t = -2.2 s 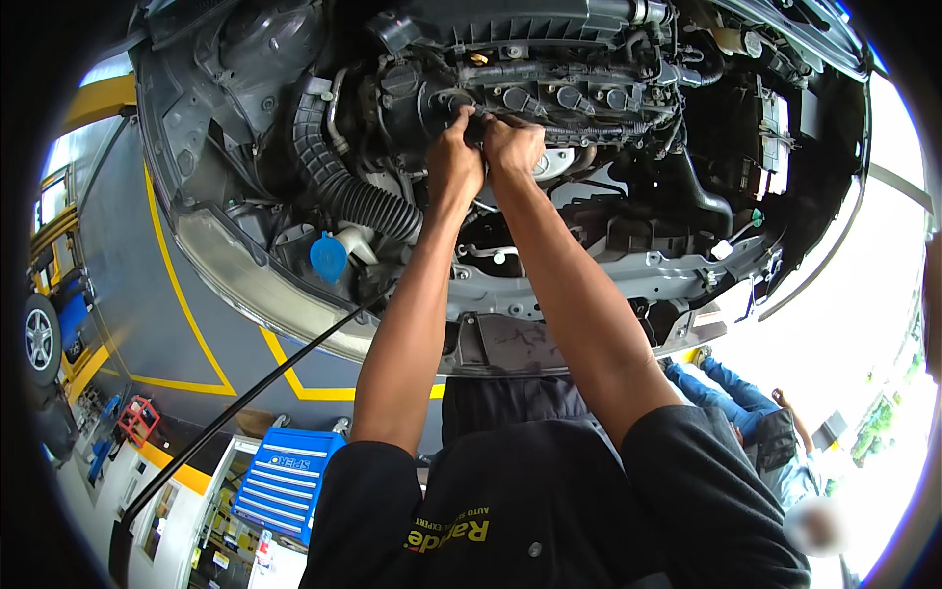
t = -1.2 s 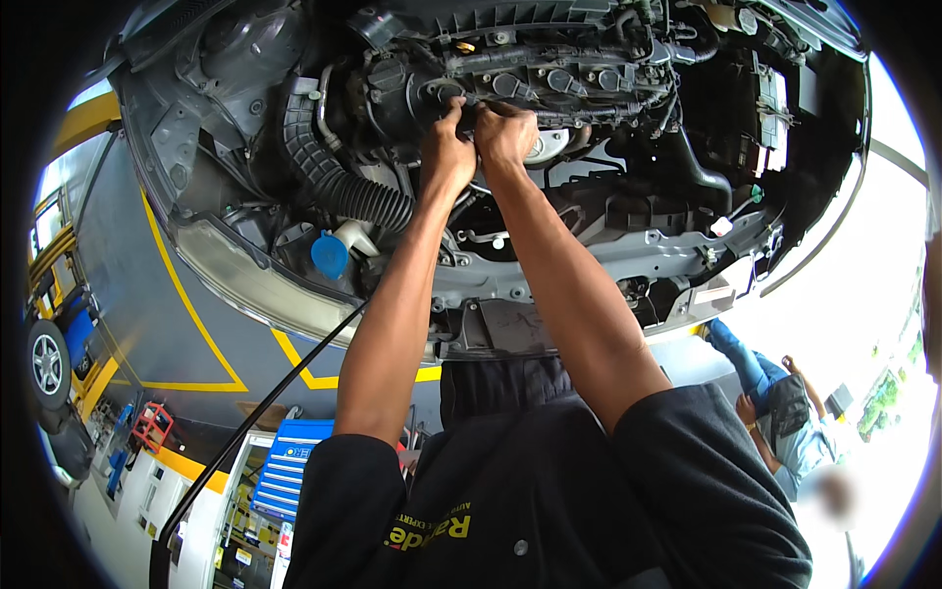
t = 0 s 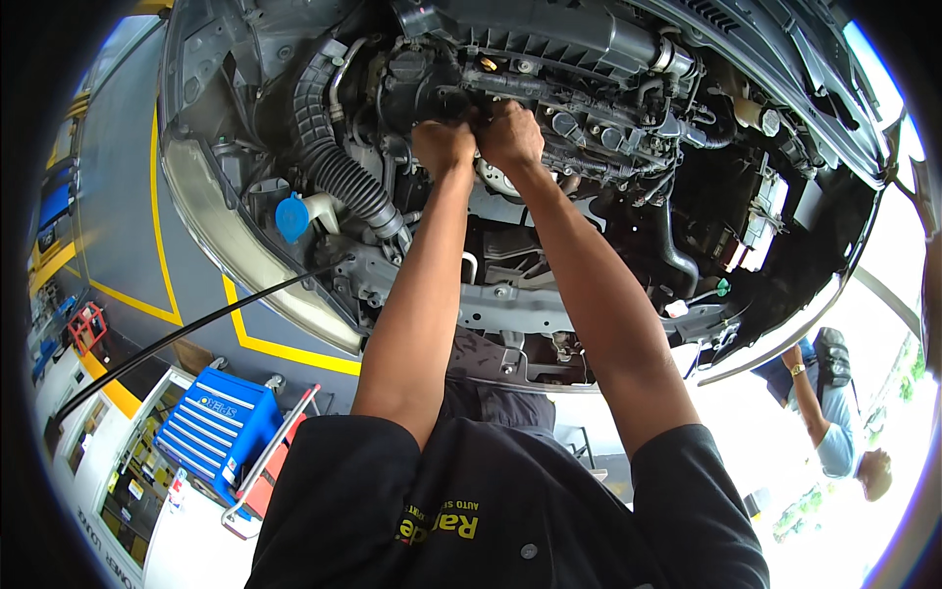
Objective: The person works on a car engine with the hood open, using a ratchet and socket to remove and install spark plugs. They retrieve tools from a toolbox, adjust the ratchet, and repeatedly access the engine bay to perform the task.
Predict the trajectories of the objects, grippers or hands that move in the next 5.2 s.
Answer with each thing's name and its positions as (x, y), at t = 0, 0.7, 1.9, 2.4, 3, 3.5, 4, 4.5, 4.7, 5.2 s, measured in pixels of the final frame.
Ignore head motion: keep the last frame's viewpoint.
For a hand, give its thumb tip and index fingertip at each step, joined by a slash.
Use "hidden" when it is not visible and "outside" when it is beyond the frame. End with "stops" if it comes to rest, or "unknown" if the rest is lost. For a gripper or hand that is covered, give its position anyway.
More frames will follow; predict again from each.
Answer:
ratchet with teal handle: hidden hidden (345, 464) (272, 527) (211, 493) (230, 494) (220, 494) stops
short extension with small socket: hidden hidden (324, 463) (271, 523) (214, 495) (228, 490) (220, 497) stops
left hand: (472, 111)/(454, 133) (464, 137)/(459, 125) (319, 453)/(334, 442) (271, 517)/(276, 507) (213, 496)/(212, 486) (227, 487)/(233, 489) (174, 493)/(181, 496) (120, 471)/(123, 467) (126, 477)/(127, 470) (193, 417)/(197, 412)
right hand: (473, 118)/(491, 120) (478, 123)/(486, 124) (347, 471)/(358, 463) (264, 530)/(277, 523) (202, 495)/(204, 489) (186, 424)/(187, 418) (196, 412)/(198, 412) (188, 411)/(190, 405) (181, 394)/(178, 387) (182, 403)/(183, 393)

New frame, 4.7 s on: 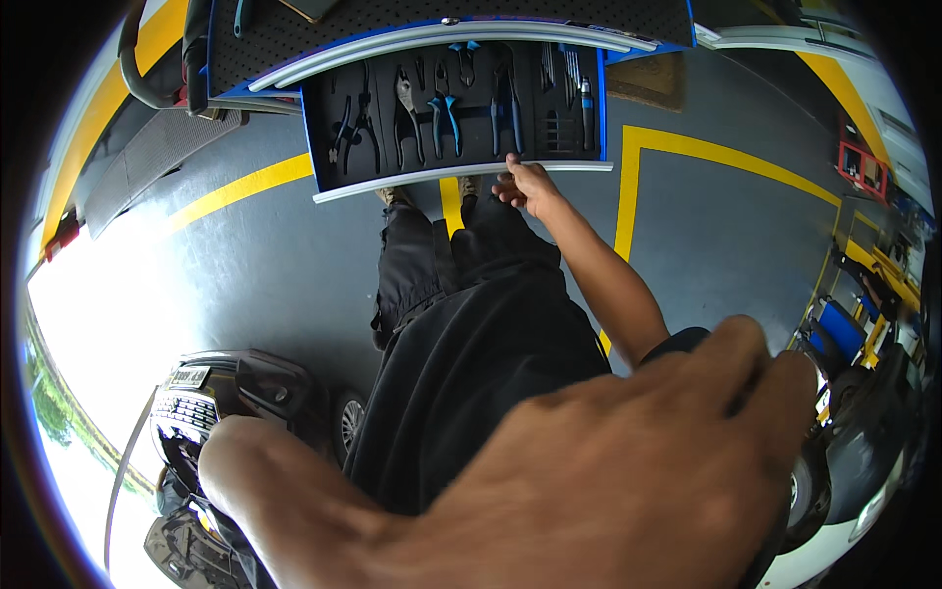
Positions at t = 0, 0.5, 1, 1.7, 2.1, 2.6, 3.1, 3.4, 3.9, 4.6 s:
black and blue screwdriver: hidden hidden hidden (540, 149) (536, 157) (520, 149) (271, 231) (209, 324) (159, 359) (181, 477)
toolbox drawer of pliers: (459, 115) (453, 101) (440, 77) hidden hidden hidden hidden hidden hidden hidden
toolbox drawer of hammers and screwdrivers: hidden hidden (440, 70) (457, 132) (460, 135) (460, 135) (460, 135) (460, 135) hidden hidden
left hand: (684, 556)/(677, 474) (341, 249)/(341, 247) (348, 318)/(351, 313) (358, 258)/(359, 255) (359, 271)/(361, 269) (367, 298)/(369, 296) (357, 338)/(362, 330) (275, 379)/(275, 370) (167, 390)/(169, 385) (218, 467)/(215, 464)
right hand: (506, 152)/(501, 177) (505, 133)/(495, 156) (496, 58)/(499, 56) (504, 191)/(520, 205) (515, 183)/(529, 184) (528, 178)/(545, 168) (255, 260)/(243, 247) (208, 361)/(195, 361) (148, 385)/(144, 381) (180, 478)/(178, 484)

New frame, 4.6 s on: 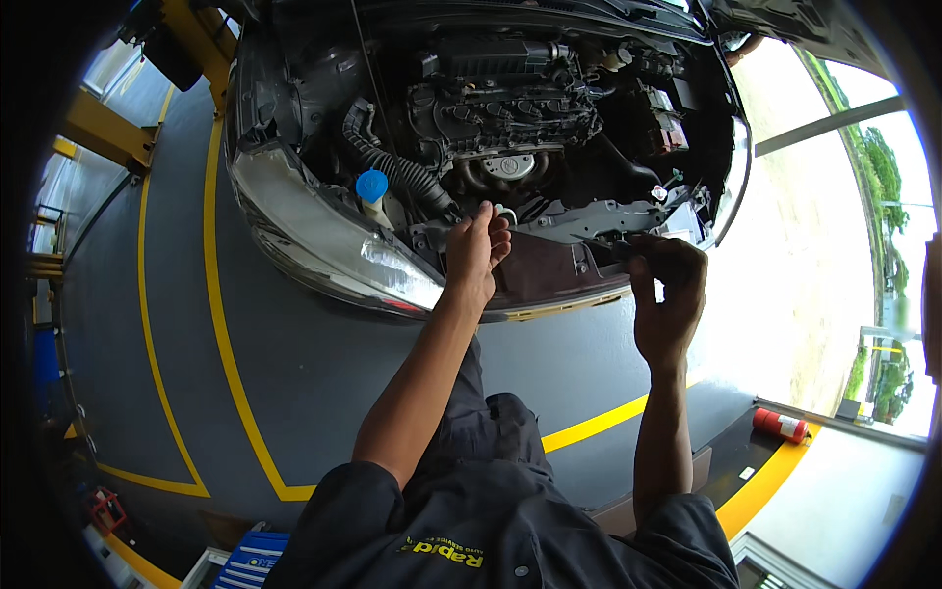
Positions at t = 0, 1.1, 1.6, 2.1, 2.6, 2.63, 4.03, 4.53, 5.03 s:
black and blue screwdriver: (633, 247) (483, 66) (479, 78) (476, 90) (472, 102) (472, 103) hidden hidden hidden
left hand: (487, 206)/(496, 214) (470, 131)/(472, 137) (473, 127)/(476, 133) stops
right hand: (634, 260)/(657, 243) (485, 72)/(484, 52) (479, 89)/(473, 70) (457, 79)/(450, 61) (469, 93)/(466, 76) (470, 95)/(466, 78) unknown

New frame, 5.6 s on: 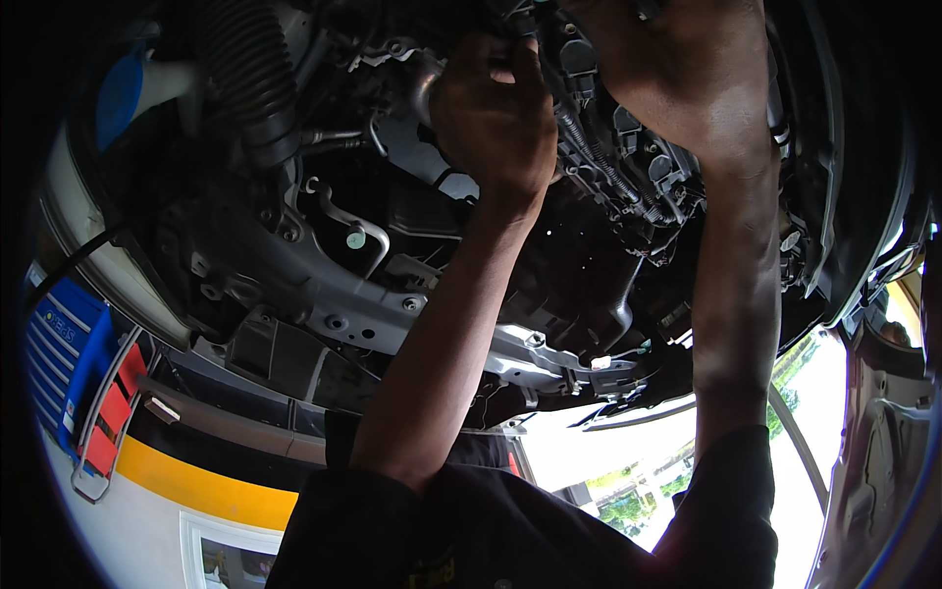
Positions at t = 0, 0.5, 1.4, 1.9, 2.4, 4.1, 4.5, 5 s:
black and blue screwdriver: hidden hidden hidden (567, 104) (519, 89) (545, 89) (540, 245) (545, 366)
ignition coil: (512, 9) (512, 9) hidden hidden (558, 1) hidden hidden hidden
left hand: (531, 50)/(524, 55) (527, 49)/(523, 58) (497, 55)/(487, 50) (504, 26)/outside (523, 23)/outside unknown

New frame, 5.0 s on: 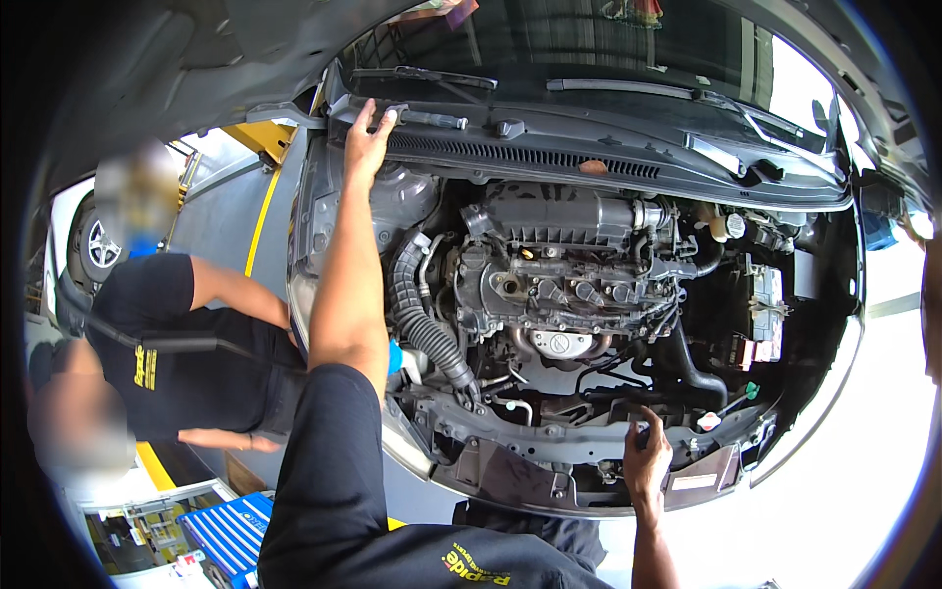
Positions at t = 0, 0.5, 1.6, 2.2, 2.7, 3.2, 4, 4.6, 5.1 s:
ratchet with teal handle: hidden hidden (234, 588) (234, 588) outside (211, 580) (178, 489) stops
black and blue screwdriver: (642, 431) (505, 499) (255, 564) (210, 567) (220, 578) stops
ignition coil: (417, 118) (365, 165) hidden hidden hidden hidden hidden hidden hidden
left hand: (389, 114)/(371, 103) (499, 541)/(510, 521) (266, 578)/(272, 574) (234, 583)/(237, 581) (236, 584)/(246, 588) (215, 577)/(219, 576) (189, 500)/(189, 490) (181, 494)/(185, 489) (179, 495)/(183, 495)
right hand: (633, 426)/(645, 407) (483, 515)/(488, 494) (256, 570)/(253, 565) (204, 560)/(205, 563) (219, 565)/(218, 568) (211, 528)/(213, 529) (202, 490)/(207, 483) (194, 482)/(193, 488) (193, 484)/(193, 485)

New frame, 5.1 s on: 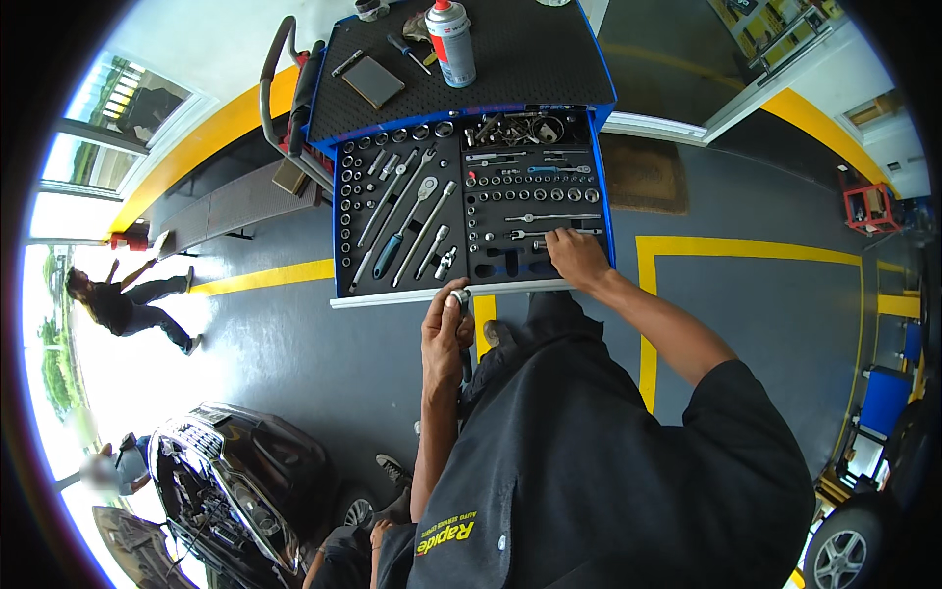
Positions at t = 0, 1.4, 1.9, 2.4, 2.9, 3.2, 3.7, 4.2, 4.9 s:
ratchet with teal handle: (462, 305) (418, 315) (418, 322) (412, 270) (336, 281) (303, 386) (226, 470) (186, 454) (156, 484)
long chrome extension bar: (556, 244) (437, 215) (422, 225) (414, 150) (235, 172) (167, 338) (136, 460) (120, 432) (114, 478)
chrome spark plug socket: hidden (515, 117) (518, 117) (558, 132) (406, 162) (340, 247) (241, 373) (189, 410) (157, 436)
left hand: (453, 296)/(466, 282) (414, 280)/(415, 300) (411, 289)/(414, 309) (393, 234)/(408, 232) (350, 252)/(363, 240) (314, 350)/(323, 336) (233, 446)/(238, 432) (192, 440)/(194, 428) (161, 480)/(162, 470)
right hand: (555, 250)/(558, 245) (536, 118)/(553, 118) (538, 118)/(546, 120) (558, 104)/(558, 100) (425, 161)/(393, 171) (344, 257)/(333, 262) (248, 385)/(241, 373) (194, 390)/(194, 380) (157, 438)/(152, 431)

